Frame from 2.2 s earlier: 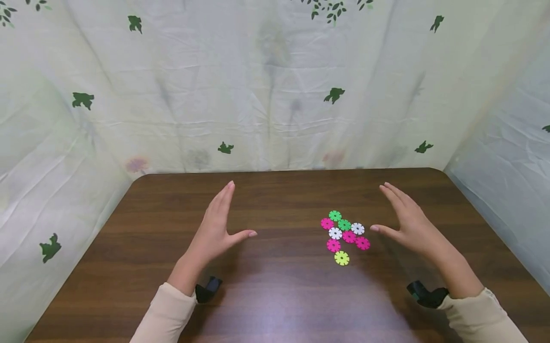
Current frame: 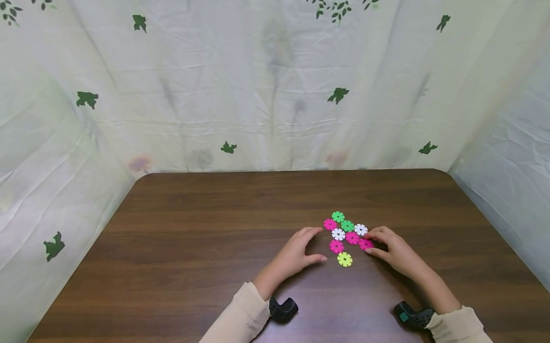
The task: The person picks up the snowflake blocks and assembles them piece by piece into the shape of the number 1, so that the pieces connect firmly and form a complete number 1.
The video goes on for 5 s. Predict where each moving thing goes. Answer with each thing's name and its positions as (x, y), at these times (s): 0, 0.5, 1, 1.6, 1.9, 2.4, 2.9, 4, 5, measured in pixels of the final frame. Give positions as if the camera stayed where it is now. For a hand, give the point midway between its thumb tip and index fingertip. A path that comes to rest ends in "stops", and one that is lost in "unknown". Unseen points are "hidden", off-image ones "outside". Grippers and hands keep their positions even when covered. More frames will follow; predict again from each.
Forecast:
pink snowflake block: (336, 247) (336, 247) (337, 246) (333, 241) (327, 232) (311, 218) (306, 215) (304, 213) (301, 210)
pink snowflake block: (366, 245) (366, 245) (367, 244) (367, 242) (361, 237) (344, 220) (327, 211) (318, 209) (313, 208)
left hand: (317, 243) (323, 245) (330, 246) (326, 241) (321, 232) (304, 219) (299, 215) (298, 215) (293, 207)
right hand: (356, 243) (356, 243) (356, 244) (356, 241) (352, 236) (336, 221) (319, 212) (311, 212) (308, 209)

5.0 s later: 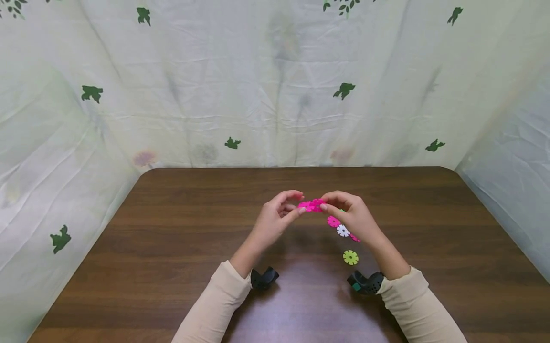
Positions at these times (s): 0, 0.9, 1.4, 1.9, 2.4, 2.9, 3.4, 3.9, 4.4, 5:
pink snowflake block: (317, 205) (308, 210) (307, 208) (306, 208) (305, 208) (305, 208) (305, 208) (306, 210) (309, 213) (310, 213)
yellow snowflake block: (351, 257) (351, 257) (351, 257) (351, 257) (351, 257) (350, 255) (347, 245) (343, 227) (330, 215) (323, 212)
left hand: (297, 203) (302, 212) (300, 210) (299, 209) (299, 210) (299, 209) (298, 210) (300, 211) (302, 214) (303, 215)
right hand: (312, 206) (309, 209) (331, 219) (339, 239) (339, 252) (339, 255) (338, 244) (334, 226) (324, 216) (316, 215)

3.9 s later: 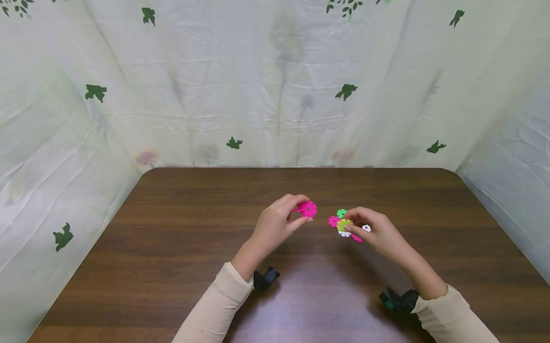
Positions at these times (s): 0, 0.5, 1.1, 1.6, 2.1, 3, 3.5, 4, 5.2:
pink snowflake block: (308, 210) (311, 212) (312, 213) (310, 214) (307, 213) (302, 215) (298, 213) stops
yellow snowflake block: (345, 227) (333, 214) (325, 211) (321, 211) (320, 209) (313, 213) (310, 211) stops
right hand: (336, 226) (326, 216) (318, 215) (314, 214) (315, 210) (312, 211) (326, 206) (343, 215) (351, 233)

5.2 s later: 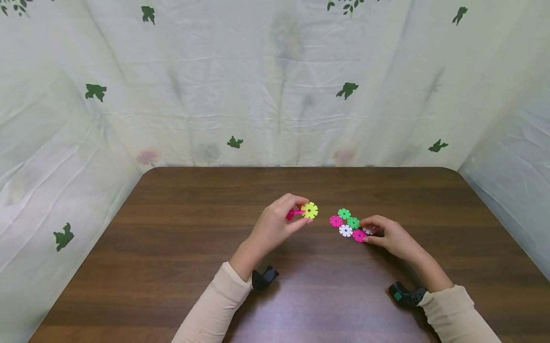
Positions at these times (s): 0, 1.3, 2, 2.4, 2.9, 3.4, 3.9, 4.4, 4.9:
pink snowflake block: (359, 235) (355, 222) (334, 217) (328, 215) (325, 212) (324, 212) (324, 213) (319, 218) (316, 218)
right hand: (352, 232) (346, 223) (327, 216) (322, 215) (319, 215) (316, 215) (317, 214) (313, 216) (313, 215)

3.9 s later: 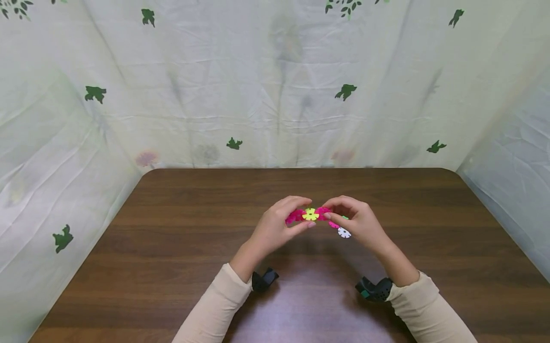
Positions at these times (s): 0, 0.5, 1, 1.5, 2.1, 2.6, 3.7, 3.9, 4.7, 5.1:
yellow snowflake block: (310, 214) (306, 219) (303, 220) stops
pink snowflake block: (323, 213) (318, 218) (315, 218) stops
white snowflake block: (370, 235) (370, 235) (370, 235) (370, 235) (370, 235) (370, 235) (371, 233) (370, 230) (350, 220) (335, 216)
right hand: (316, 214) (313, 217) (312, 216) (327, 210) (355, 219) (363, 224) (359, 230) (359, 226) (343, 218) (329, 216)

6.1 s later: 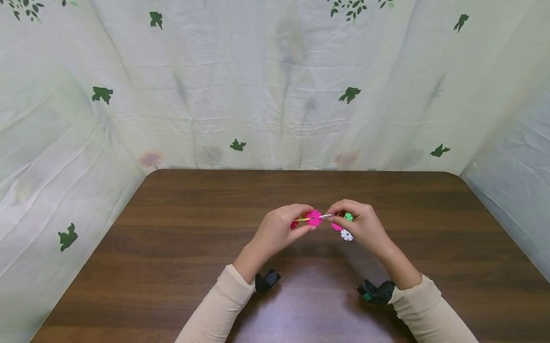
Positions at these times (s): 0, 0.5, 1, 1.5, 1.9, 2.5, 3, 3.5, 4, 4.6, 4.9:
pink snowflake block: (314, 218) (314, 219) (313, 219) (309, 222) (307, 225) (303, 222) (302, 220) stops
white snowflake block: (326, 216) (324, 218) (325, 217) (320, 220) (317, 223) (315, 220) (313, 218) stops
right hand: (320, 218) (318, 219) (319, 219) (315, 220) (312, 221) (322, 214) (341, 216) (349, 222) (348, 227) (347, 220) (346, 218)

